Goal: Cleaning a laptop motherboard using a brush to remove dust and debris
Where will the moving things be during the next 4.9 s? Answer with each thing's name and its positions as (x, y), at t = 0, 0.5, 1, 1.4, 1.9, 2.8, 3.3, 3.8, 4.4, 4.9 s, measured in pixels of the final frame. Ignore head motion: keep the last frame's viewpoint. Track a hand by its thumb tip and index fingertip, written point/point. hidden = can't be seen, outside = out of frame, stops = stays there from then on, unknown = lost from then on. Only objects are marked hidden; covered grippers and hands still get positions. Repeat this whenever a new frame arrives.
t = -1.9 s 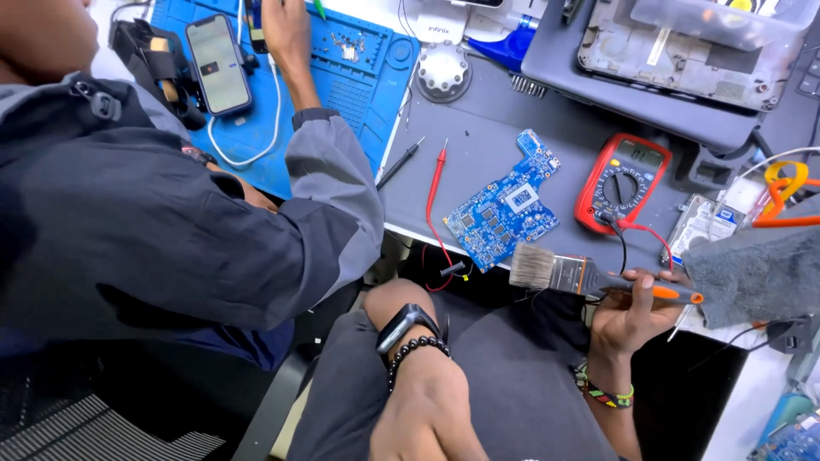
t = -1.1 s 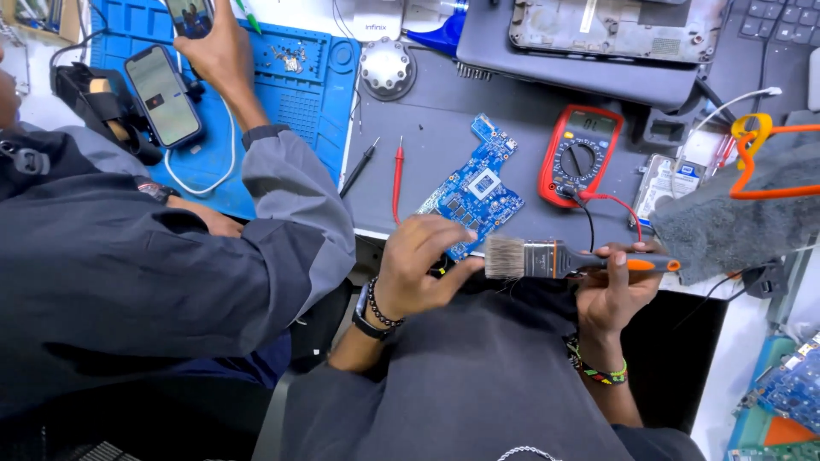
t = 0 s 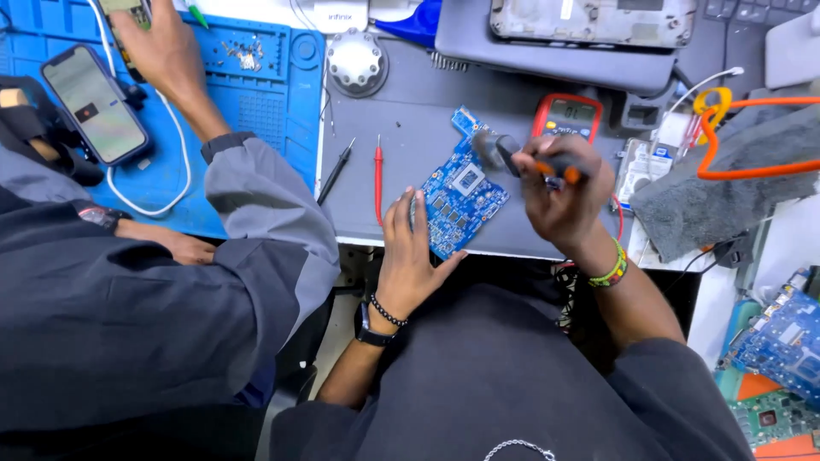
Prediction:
blue laptop motherboard: (459, 190) (460, 195) (456, 194) (460, 193) (461, 192) (462, 178) (445, 186) (433, 188) (436, 194) (434, 197)
paintbrush with orange and black handle: (525, 160) (481, 151) (469, 146) (496, 129) (584, 236) (576, 234) (581, 230) (583, 234) (497, 130) (434, 152)
left hand: (462, 253)/(418, 188) (464, 257)/(418, 190) (459, 255)/(418, 187) (466, 253)/(422, 192) (467, 261)/(423, 184) (461, 247)/(423, 168) (440, 237)/(415, 176) (421, 220)/(406, 185) (434, 227)/(388, 178) (431, 228)/(389, 175)
right hand: (510, 155)/(539, 148) (469, 141)/(489, 128) (461, 140)/(481, 128) (474, 138)/(490, 130) (635, 211)/(651, 216) (611, 205)/(625, 206) (619, 208)/(635, 212) (628, 209)/(647, 205) (489, 112)/(531, 79) (424, 145)/(449, 113)

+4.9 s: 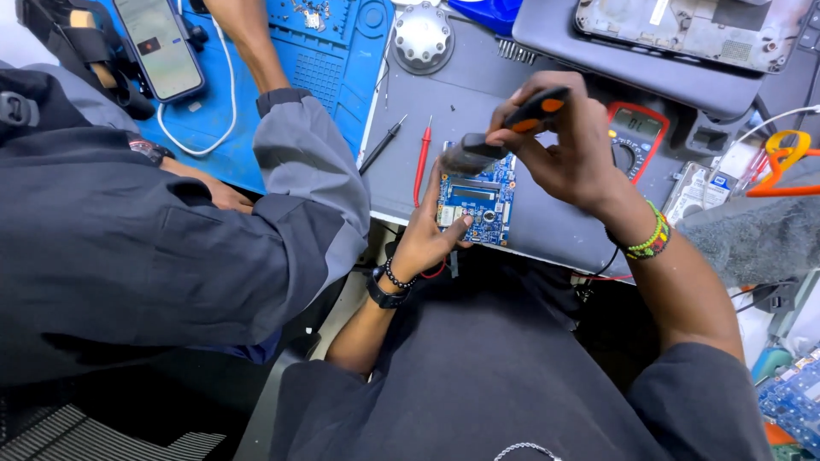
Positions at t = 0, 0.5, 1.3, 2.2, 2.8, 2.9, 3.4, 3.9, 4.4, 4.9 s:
paintbrush with orange and black handle: (502, 134) (493, 114) (510, 147) (557, 120) (559, 138) (561, 125) (548, 147) (569, 126) (579, 122) (564, 126)
right hand: (491, 127)/(528, 96) (474, 121)/(489, 114) (495, 149)/(521, 125) (545, 110)/(584, 97) (550, 128)/(593, 112) (551, 113)/(593, 100) (550, 129)/(595, 118) (557, 123)/(591, 113) (562, 117)/(593, 102) (547, 117)/(577, 74)

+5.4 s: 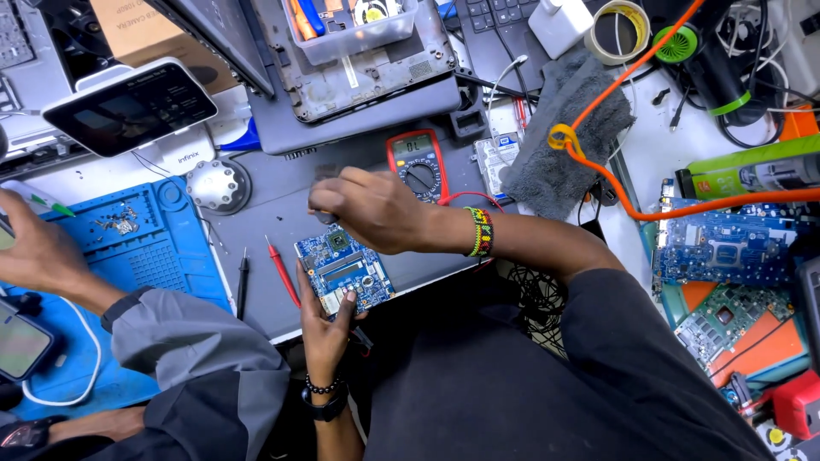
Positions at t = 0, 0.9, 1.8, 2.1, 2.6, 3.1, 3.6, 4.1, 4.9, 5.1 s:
paintbrush with orange and black handle: (325, 192) (323, 193) (336, 203) (337, 216) (329, 217) (331, 224) (337, 245) (339, 205) (337, 217) (328, 231)
left hand: (353, 291)/(292, 259) (345, 295)/(294, 265) stops
right hand: (318, 212)/(305, 197) (311, 198)/(323, 184) (324, 197)/(333, 174) (323, 207)/(327, 185) (318, 219)/(319, 200) (319, 219)/(324, 203) (327, 236)/(333, 213) (334, 219)/(347, 207) (330, 224)/(335, 222) (323, 233)/(331, 219)

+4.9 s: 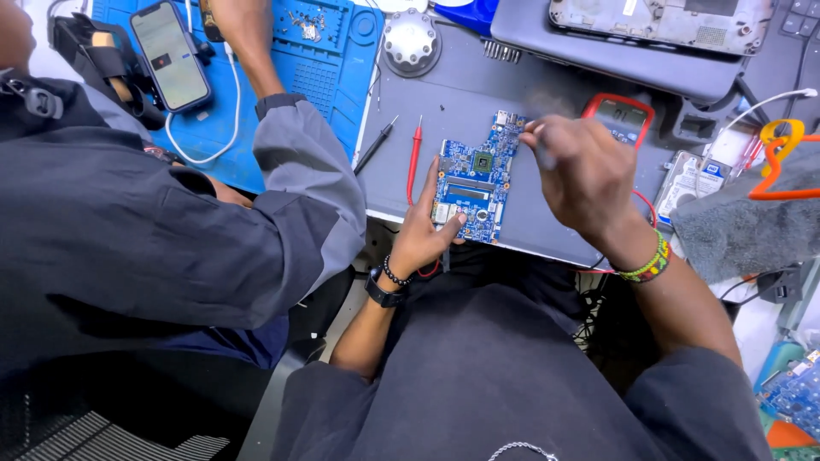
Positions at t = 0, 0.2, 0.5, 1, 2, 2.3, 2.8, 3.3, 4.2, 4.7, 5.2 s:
blue laptop motherboard: (478, 179) (478, 178) (476, 177) (468, 158) (491, 166) (495, 169) (492, 166) (502, 165) stops
paintbrush with orange and black handle: (543, 131) (526, 139) (521, 182) (611, 229) (601, 202) (535, 173) (543, 176) (548, 192) (563, 207) (561, 207) (572, 212)
left hand: (460, 216)/(436, 153) (460, 215)/(437, 153) (464, 209)/(441, 148) (455, 196)/(435, 148) (473, 227)/(479, 205) (464, 246)/(479, 222) (481, 243)/(483, 225) (483, 228)/(472, 209) (464, 218)/(478, 208) (460, 215)/(475, 207) (460, 215)/(468, 216)
right hand: (527, 134)/(540, 134) (518, 138)/(542, 128) (512, 195)/(547, 194) (718, 266)/(717, 249) (652, 221)/(692, 213) (561, 184)/(591, 166) (534, 181)/(550, 178) (563, 177)/(595, 176) (568, 195)/(596, 197) (565, 193)/(590, 196) (578, 202)/(607, 210)

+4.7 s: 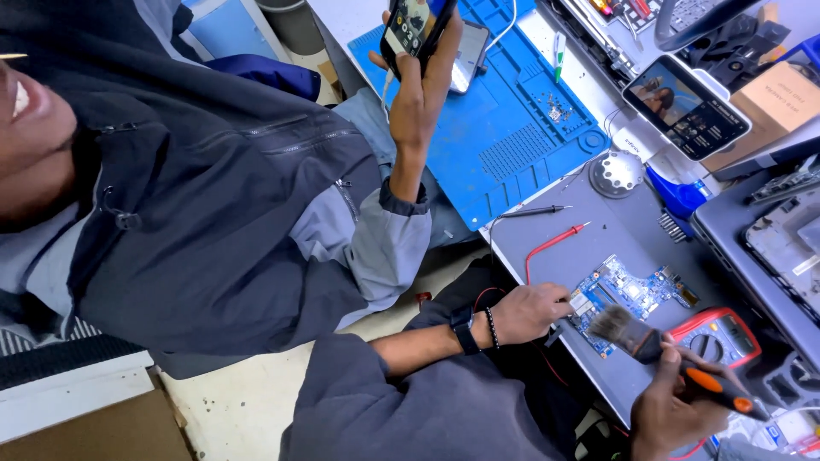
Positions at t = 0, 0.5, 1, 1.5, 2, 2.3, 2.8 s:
blue laptop motherboard: (619, 300) (615, 299) (626, 299) (627, 299) (609, 293) stops
paintbrush with orange and black handle: (666, 357) (674, 367) (699, 398) (699, 425) (701, 423) (698, 398) (672, 380)
left hand: (546, 310)/(563, 313) (545, 310)/(554, 315) (602, 347)/(630, 302) (604, 355)/(627, 308) (627, 331)/(635, 280) (614, 318)/(628, 256) (609, 309)/(618, 251)
right hand: (677, 350)/(699, 365) (682, 364)/(708, 383) (723, 408)/(746, 430) (727, 435)/outside (735, 439)/outside (718, 419)/(756, 437) (678, 391)/(719, 411)

